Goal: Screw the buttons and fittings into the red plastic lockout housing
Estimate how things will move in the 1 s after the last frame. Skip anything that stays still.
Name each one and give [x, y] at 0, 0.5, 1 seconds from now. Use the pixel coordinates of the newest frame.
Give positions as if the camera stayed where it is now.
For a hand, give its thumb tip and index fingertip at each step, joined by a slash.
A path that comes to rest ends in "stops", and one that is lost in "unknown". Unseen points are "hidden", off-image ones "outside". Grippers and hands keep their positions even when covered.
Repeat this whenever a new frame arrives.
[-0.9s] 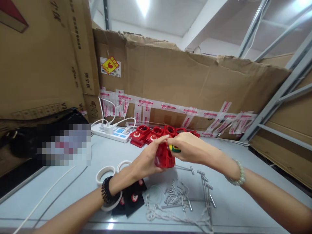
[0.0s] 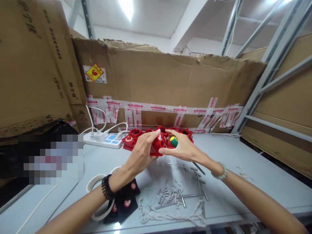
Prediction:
red plastic lockout housing: [158, 144] [178, 131] [205, 111]
green and yellow screwdriver: [175, 142] [195, 132] [222, 111]
left hand: [159, 150]/[160, 131] [173, 152]/[176, 128] [154, 149]/[156, 132]
right hand: [161, 150]/[165, 130] [182, 137]/[183, 121] [211, 116]/[212, 102]

